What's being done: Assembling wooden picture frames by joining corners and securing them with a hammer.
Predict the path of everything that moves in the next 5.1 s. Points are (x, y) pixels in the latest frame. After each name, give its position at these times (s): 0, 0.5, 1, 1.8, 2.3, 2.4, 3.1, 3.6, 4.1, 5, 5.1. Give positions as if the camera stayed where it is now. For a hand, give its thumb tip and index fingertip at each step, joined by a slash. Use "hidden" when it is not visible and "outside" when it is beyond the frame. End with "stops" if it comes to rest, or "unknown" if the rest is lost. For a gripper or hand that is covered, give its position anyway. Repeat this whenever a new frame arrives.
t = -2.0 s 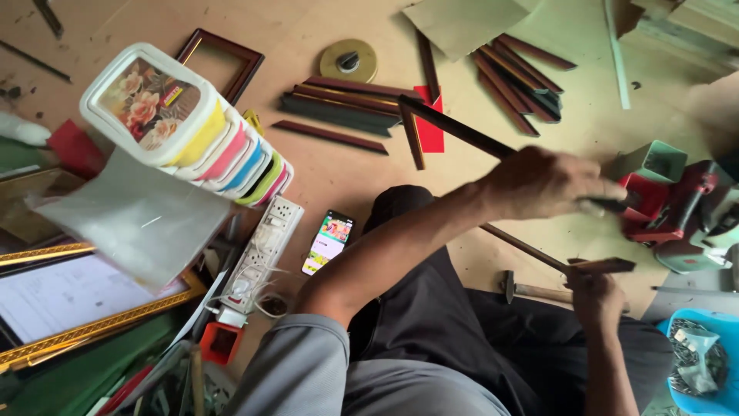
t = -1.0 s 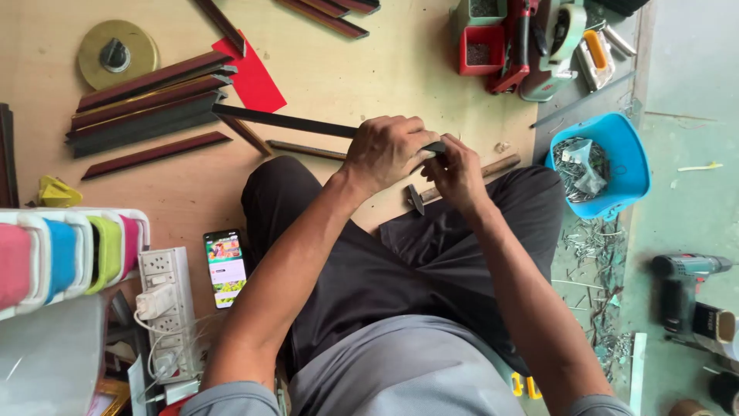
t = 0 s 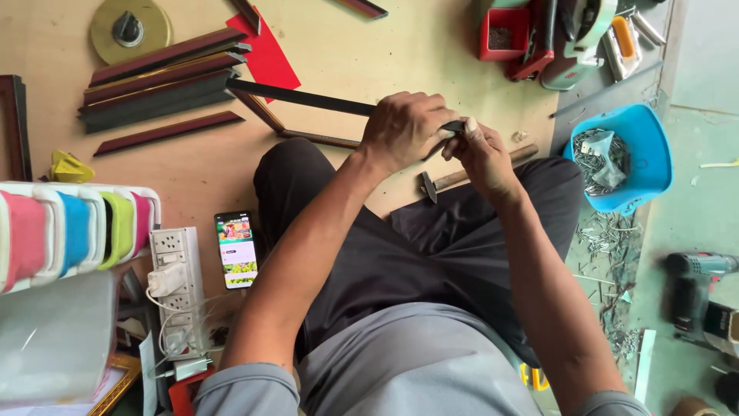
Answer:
left hand: (451, 137)/(454, 120) (446, 136)/(452, 119) (441, 128)/(451, 120) (469, 153)/(433, 122) (469, 141)/(431, 127) (464, 141)/(431, 126) (468, 135)/(430, 125) (467, 126)/(427, 124) (470, 134)/(429, 121) (458, 132)/(422, 127) (460, 135)/(423, 129)
right hand: (474, 121)/(447, 127) (467, 124)/(451, 123) (463, 136)/(463, 120) (463, 134)/(467, 122) (468, 124)/(444, 126) (468, 123)/(444, 125) (467, 123)/(447, 124) (445, 139)/(455, 125) (576, 134)/(581, 137) (610, 161)/(618, 166) (636, 157)/(648, 158)

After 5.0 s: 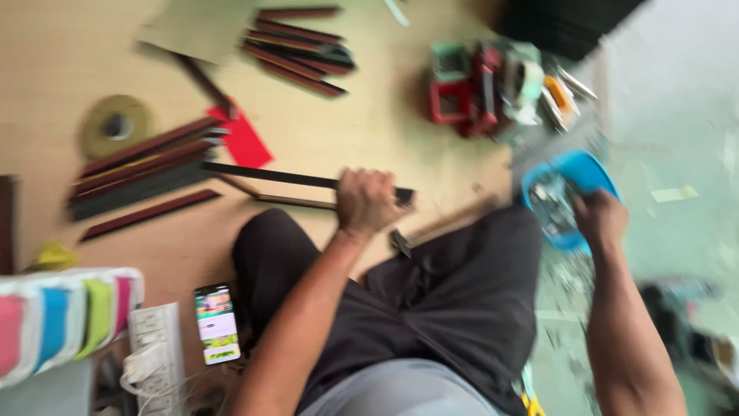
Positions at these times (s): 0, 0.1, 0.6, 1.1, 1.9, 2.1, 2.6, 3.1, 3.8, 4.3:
dark wooden picture frame: (309, 188) (314, 191) (315, 185) (315, 187) (307, 186) (306, 188) (308, 185) (306, 182) (326, 180) (325, 177)
small metal nail: hidden hidden hidden hidden hidden (469, 182) (414, 177) hidden hidden hidden
left hand: (419, 191)/(387, 190) (421, 193)/(388, 191) (420, 189)/(385, 191) (422, 187)/(388, 189) (421, 187)/(386, 192) (423, 187)/(385, 192) (422, 180)/(388, 188) (409, 177)/(388, 185) (399, 170)/(390, 178) (431, 184)/(388, 176)
right hand: (579, 196)/(588, 200) (601, 190)/(612, 191) (550, 215)/(554, 217) (553, 213)/(558, 211) (512, 179)/(509, 176) (469, 187)/(466, 169) (421, 179)/(421, 178) (420, 179)/(417, 178) (416, 181)/(412, 180) (414, 188)/(414, 149)

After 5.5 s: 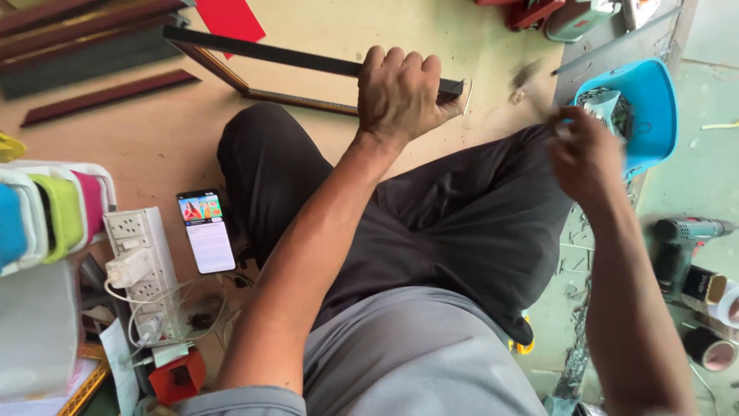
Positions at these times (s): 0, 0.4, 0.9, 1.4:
dark wooden picture frame: (318, 79) (331, 73) (318, 77) (321, 97)
wooden-handled hammer: (554, 118) (640, 123) (621, 131) (519, 138)
left hand: (477, 88)/(420, 85) (477, 89)/(420, 84) (475, 101)/(422, 83) (467, 103)/(430, 82)
right hand: (558, 138)/(557, 117) (596, 162)/(600, 130) (564, 156)/(555, 139) (558, 171)/(554, 129)

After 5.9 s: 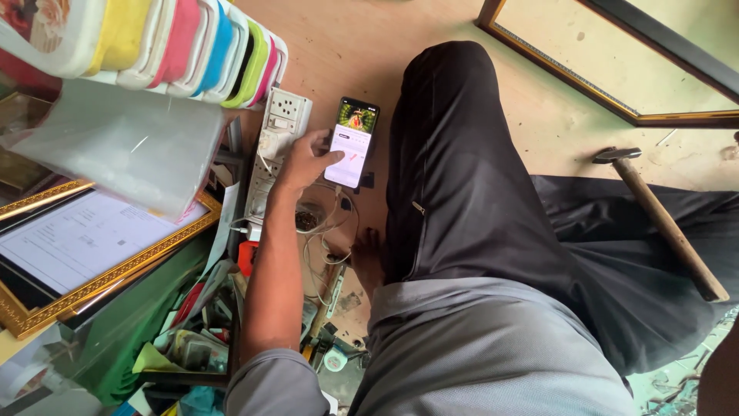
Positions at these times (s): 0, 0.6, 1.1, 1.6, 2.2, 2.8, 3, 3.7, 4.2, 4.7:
dark wooden picture frame: hidden (597, 67) (550, 50) (554, 44) (554, 37) (595, 35) (580, 22) (547, 32) (555, 29) (576, 22)
left hand: (341, 154)/(330, 131) (369, 98)/(361, 79) (678, 106)/(696, 79) (676, 103)/(705, 82) (669, 104)/(695, 79) (676, 135)/(690, 83) (697, 125)/(651, 84) (690, 117)/(650, 85) (695, 106)/(660, 85) (693, 107)/(663, 82)

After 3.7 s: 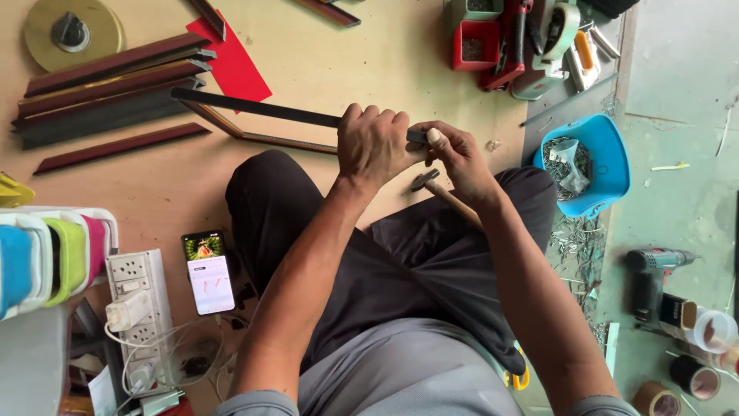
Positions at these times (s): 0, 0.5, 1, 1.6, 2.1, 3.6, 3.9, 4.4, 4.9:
dark wooden picture frame: (303, 127) (305, 124) (311, 120) (321, 119) (323, 119) (288, 121) (306, 132) (313, 118) (315, 121)
left hand: (434, 147)/(396, 136) (432, 138)/(402, 133) (432, 139)/(401, 132) (428, 135)/(393, 139) (427, 131)/(393, 135) (407, 134)/(394, 133) (395, 125)/(392, 131) (415, 125)/(398, 120) (433, 140)/(399, 124)
right hand: (431, 132)/(411, 132) (413, 147)/(423, 130) (424, 148)/(429, 126) (553, 175)/(554, 163) (582, 173)/(584, 169) (405, 150)/(417, 135) (434, 137)/(425, 139) (429, 134)/(441, 91) (441, 207)/(440, 169)

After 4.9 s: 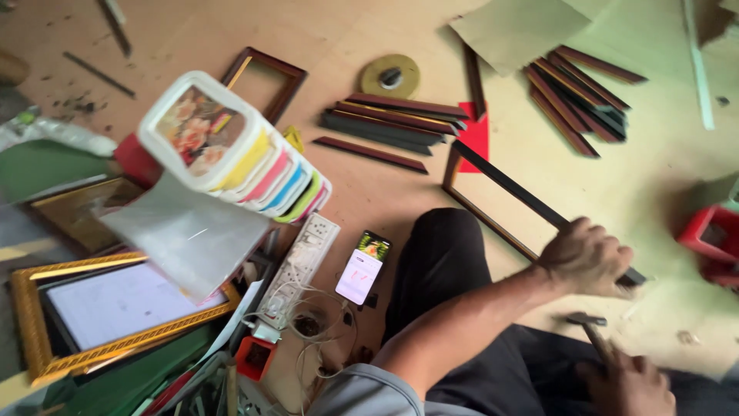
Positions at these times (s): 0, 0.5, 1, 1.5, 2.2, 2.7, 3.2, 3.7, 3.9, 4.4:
dark wooden picture frame: (525, 217) (510, 216) (519, 209) (526, 210) (512, 211) (519, 215) (519, 218) (505, 218) (505, 217) (511, 224)
wooden-handled hammer: (606, 356) (690, 377) (704, 330) outside (654, 356) (589, 377) stops
left hand: (635, 294)/(605, 261) (622, 287)/(592, 264) (627, 284)/(593, 263) (627, 294)/(595, 259) (625, 283)/(599, 252) (605, 271)/(612, 262) (595, 274)/(612, 269) (593, 283)/(605, 267) stops
right hand: (591, 364)/(613, 327) (694, 406)/(702, 390) outside outside (657, 411)/(667, 380) outside outside outside outside (677, 348)/(683, 335)

